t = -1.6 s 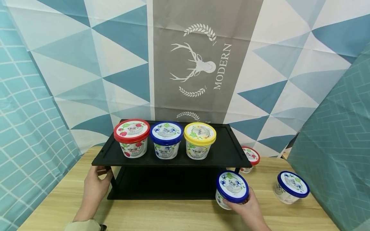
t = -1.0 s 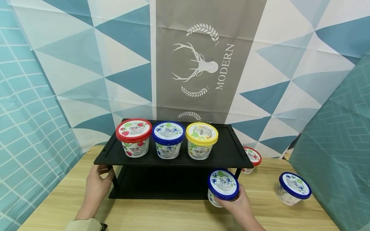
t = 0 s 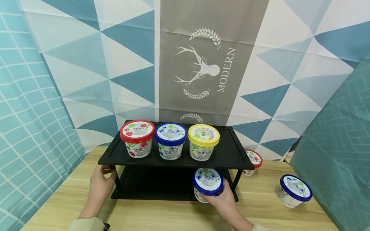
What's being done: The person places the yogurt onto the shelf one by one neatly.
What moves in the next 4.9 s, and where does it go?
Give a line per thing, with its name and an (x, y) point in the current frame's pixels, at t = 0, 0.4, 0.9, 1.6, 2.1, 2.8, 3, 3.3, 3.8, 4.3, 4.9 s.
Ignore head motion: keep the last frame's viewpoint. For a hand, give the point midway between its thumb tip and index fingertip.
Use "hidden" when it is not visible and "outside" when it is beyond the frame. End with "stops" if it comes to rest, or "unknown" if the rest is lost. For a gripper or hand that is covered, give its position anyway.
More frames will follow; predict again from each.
blue-lidded yogurt cup: (208, 185) (201, 185) (194, 184) (184, 183) (177, 181) (168, 179) (166, 179) (161, 179) (153, 178) (147, 178) (138, 177)
right hand: (206, 185) (199, 184) (193, 183) (182, 181) (176, 180) (167, 176) (164, 176) (159, 174) (151, 173) (146, 173) (136, 174)

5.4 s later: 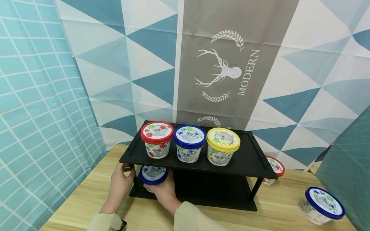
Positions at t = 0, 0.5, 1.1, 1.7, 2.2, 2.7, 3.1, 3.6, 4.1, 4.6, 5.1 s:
right hand: (151, 175) (149, 175) (150, 177) (165, 178) (184, 179) (205, 180) (223, 183) (246, 187) (267, 193) (294, 203) (321, 218)

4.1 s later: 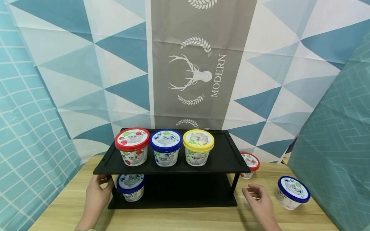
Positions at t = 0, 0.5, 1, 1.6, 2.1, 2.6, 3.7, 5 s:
blue-lidded yogurt cup: (291, 193) (291, 193) (291, 193) (293, 193) (292, 193) (292, 193) (273, 194) (248, 198)
right hand: (245, 187) (270, 193) (292, 204) (291, 199) (293, 197) (293, 197) (276, 198) (251, 199)

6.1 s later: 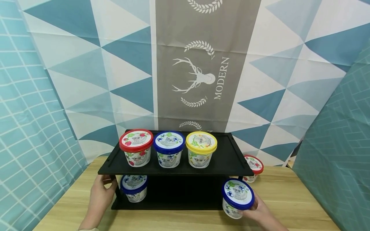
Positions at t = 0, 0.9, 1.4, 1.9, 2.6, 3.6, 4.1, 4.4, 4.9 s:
blue-lidded yogurt cup: (237, 199) (220, 193) (214, 192) (210, 190) (200, 189) (188, 187) (182, 187) (178, 187) (175, 188)
right hand: (239, 198) (221, 192) (214, 190) (210, 188) (201, 185) (189, 184) (183, 184) (179, 184) (175, 184)

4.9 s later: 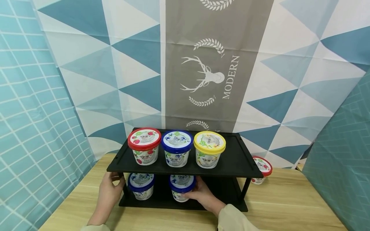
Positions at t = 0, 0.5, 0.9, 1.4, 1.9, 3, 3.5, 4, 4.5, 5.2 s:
blue-lidded yogurt cup: (182, 187) (178, 187) (175, 187) (172, 187) (171, 187) stops
right hand: (182, 184) (178, 184) (175, 183) (172, 183) (170, 183) (171, 180) (170, 181) (168, 181) (170, 180) (186, 180)

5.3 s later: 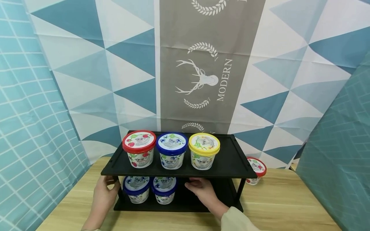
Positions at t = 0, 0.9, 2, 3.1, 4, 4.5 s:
red-lidded yogurt cup: (256, 171) (256, 171) (256, 171) (256, 170) (258, 173) (266, 179)
right hand: (185, 182) (217, 188) (258, 188) (254, 175) (257, 174) (267, 179)

